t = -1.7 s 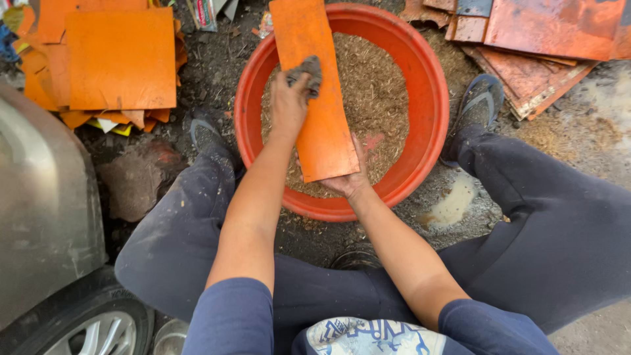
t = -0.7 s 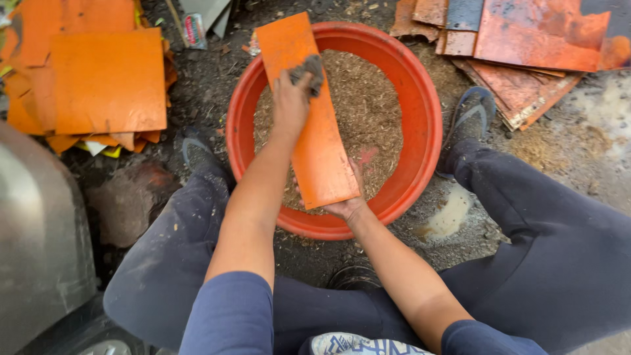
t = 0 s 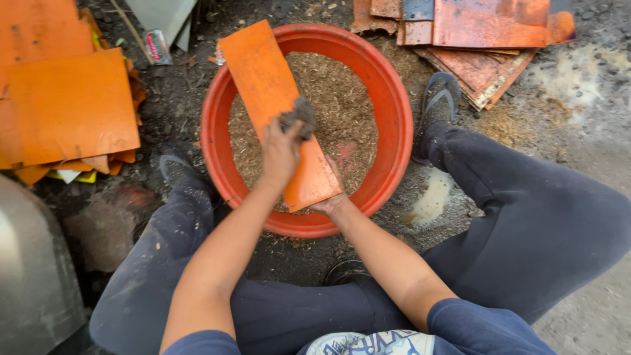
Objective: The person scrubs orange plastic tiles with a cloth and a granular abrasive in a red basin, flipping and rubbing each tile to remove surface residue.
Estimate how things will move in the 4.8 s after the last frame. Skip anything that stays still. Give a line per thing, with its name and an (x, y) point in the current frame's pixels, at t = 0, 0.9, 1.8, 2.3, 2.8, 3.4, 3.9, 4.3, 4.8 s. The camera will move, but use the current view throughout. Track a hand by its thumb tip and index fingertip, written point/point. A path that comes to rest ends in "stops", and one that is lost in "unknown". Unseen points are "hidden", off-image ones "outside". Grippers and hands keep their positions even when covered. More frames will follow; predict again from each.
long rectangular orange tile: (279, 116) (277, 121) (265, 126) (259, 119) (263, 122) (259, 118) (247, 125) (253, 124) (253, 122)
gray scrubbing cloth: (299, 118) (231, 30) (291, 145) (222, 63) (241, 106) (178, 127) (247, 114) (276, 142) (309, 171)
left hand: (296, 140)/(302, 120) (233, 45)/(230, 28) (292, 173)/(296, 150) (224, 83)/(224, 63) (250, 126)/(246, 108) (190, 136)/(176, 127) (251, 128)/(241, 112) (282, 163)/(280, 147) (301, 194)/(309, 172)
right hand: (329, 153)/(299, 151) (326, 156)/(284, 164) (320, 160)/(292, 151) (314, 145)/(273, 156) (317, 152)/(277, 159) (295, 162)/(307, 141) (296, 159)/(282, 150) (315, 150)/(285, 149) (322, 150)/(294, 155)

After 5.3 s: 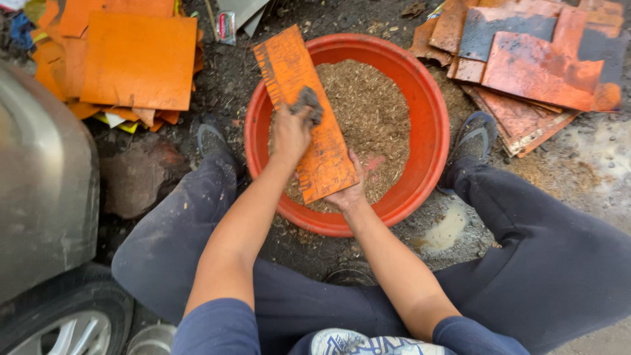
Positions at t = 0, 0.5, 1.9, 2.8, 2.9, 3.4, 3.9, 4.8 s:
long rectangular orange tile: (306, 115) (306, 120) (299, 121) (298, 120) (298, 122) (261, 75) (131, 29) (124, 64)
gray scrubbing cloth: (308, 105) (324, 130) (305, 104) (298, 122) (311, 147) (300, 144) (267, 94) (202, 147)
left hand: (309, 122)/(312, 106) (320, 148)/(326, 133) (302, 121)/(306, 105) (298, 143)/(300, 130) (310, 168)/(312, 154) (292, 181)/(296, 155) (236, 142)/(228, 93) (196, 149)/(194, 138)
right hand: (352, 149)/(321, 142) (352, 160)/(325, 150) (348, 159)/(319, 152) (346, 156)/(318, 146) (346, 160)/(323, 148) (306, 166)/(306, 157) (162, 105)/(174, 69) (405, 133)/(405, 129)

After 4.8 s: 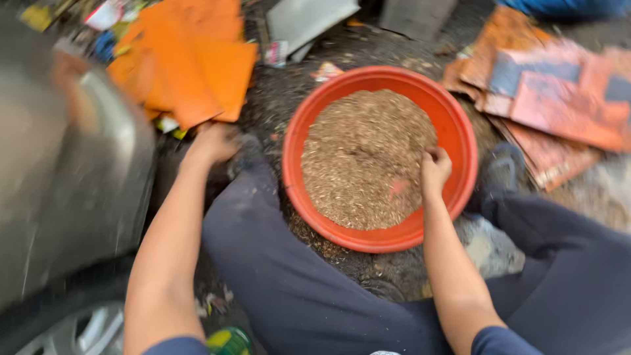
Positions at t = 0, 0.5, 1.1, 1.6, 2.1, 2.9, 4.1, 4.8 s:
gray scrubbing cloth: (235, 150) (199, 176) (178, 160) stops
T-shaped orange tile: (572, 106) (572, 106) (572, 106) (569, 110) (525, 76) (363, 101) (328, 144) (324, 141)
left hand: (236, 147)/(234, 138) (234, 157)/(215, 139) (356, 185)/(349, 172) (366, 181)/(372, 158) (382, 148)/(385, 108) (300, 72)/(295, 77) (304, 120)/(302, 122) (295, 134)/(294, 134)
right hand: (422, 152)/(421, 147) (459, 147)/(456, 143) (519, 128)/(511, 128) (539, 112)/(528, 113) (475, 120)/(475, 116) (373, 165)/(367, 154) (322, 112)/(325, 111) (316, 128)/(329, 126)

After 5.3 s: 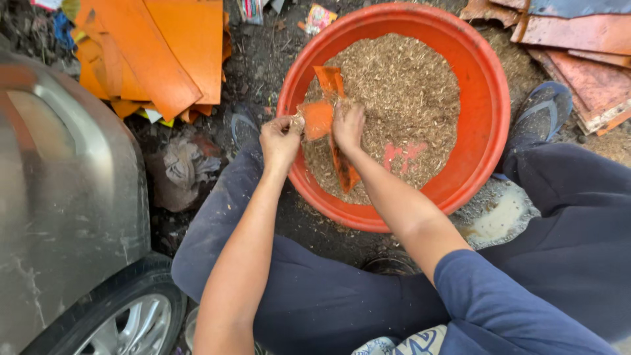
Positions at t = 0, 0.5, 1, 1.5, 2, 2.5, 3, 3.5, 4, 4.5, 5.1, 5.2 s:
T-shaped orange tile: (330, 123) (330, 121) (332, 117) (337, 126) (338, 117) (335, 109) (341, 112) (322, 76) (334, 70) (327, 90) (370, 120) (369, 123)
left hand: (297, 116)/(295, 117) (296, 116)/(294, 117) (291, 119)/(287, 118) (293, 118)/(290, 117) (291, 114)/(289, 114) (298, 111)/(298, 112) (322, 95)/(313, 114) (282, 75)/(288, 92) (255, 57)/(254, 96) (275, 74)/(280, 98) (335, 125)/(324, 139) (332, 120)/(320, 136)
right hand: (330, 100)/(343, 101) (336, 115)/(342, 115) (338, 128)/(349, 131) (339, 141)/(343, 139) (340, 151)/(343, 149) (346, 148)/(352, 148) (347, 146)/(350, 145) (336, 144)/(351, 134) (360, 176)/(370, 157) (386, 102)/(385, 104) (381, 77)/(394, 77) (402, 71)/(403, 79)

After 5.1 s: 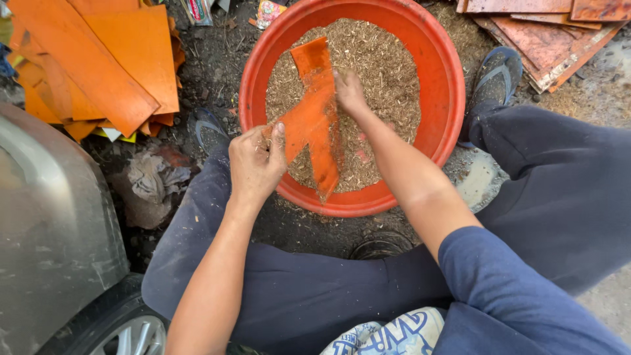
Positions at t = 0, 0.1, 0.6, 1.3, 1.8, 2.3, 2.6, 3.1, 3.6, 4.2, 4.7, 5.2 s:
T-shaped orange tile: (317, 113) (317, 117) (322, 104) (277, 109) (285, 118) (305, 131) (307, 135) (307, 129) (282, 102) (285, 114) (292, 121) (306, 112)
left hand: (282, 125)/(275, 141) (278, 120)/(271, 139) (292, 124)/(288, 128) (250, 110)/(246, 128) (262, 115)/(261, 138) (289, 137)/(281, 146) (293, 138)/(286, 148) (284, 132)/(282, 138) (242, 106)/(242, 132) (252, 110)/(249, 140) (269, 126)/(268, 142) (259, 121)/(256, 152)
right hand: (335, 66)/(349, 63) (354, 56)/(359, 63) (337, 25)/(350, 19) (339, 180)/(360, 148) (348, 104)/(350, 91) (316, 32)/(323, 26) (312, 40)/(319, 34) (326, 44)/(335, 46) (345, 189)/(363, 154) (334, 90)/(325, 86) (311, 61)/(321, 36) (334, 106)/(349, 88)

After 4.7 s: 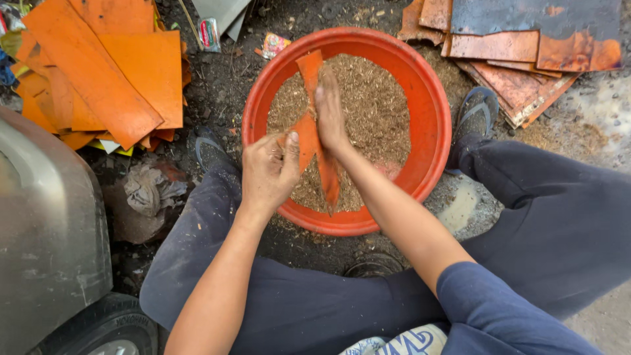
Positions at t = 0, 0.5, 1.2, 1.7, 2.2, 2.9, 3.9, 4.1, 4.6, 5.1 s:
T-shaped orange tile: (314, 130) (323, 125) (287, 118) (301, 110) (284, 117) (279, 110) (228, 119) (250, 110) (256, 86) (262, 84)
left hand: (293, 133)/(288, 149) (280, 130)/(274, 159) (260, 114)/(263, 132) (269, 125)/(268, 150) (255, 119)/(256, 131) (241, 110)/(247, 136) (203, 127)/(204, 136) (222, 118)/(227, 134) (200, 113)/(217, 125) (217, 108)/(225, 140)
right hand: (323, 83)/(332, 62) (337, 127)/(351, 111) (334, 147)/(333, 131) (332, 107)/(338, 102) (337, 189)/(339, 176) (312, 136)/(315, 125) (322, 165)/(315, 159) (291, 142)/(283, 128) (322, 185)/(336, 162) (347, 145)/(343, 142)

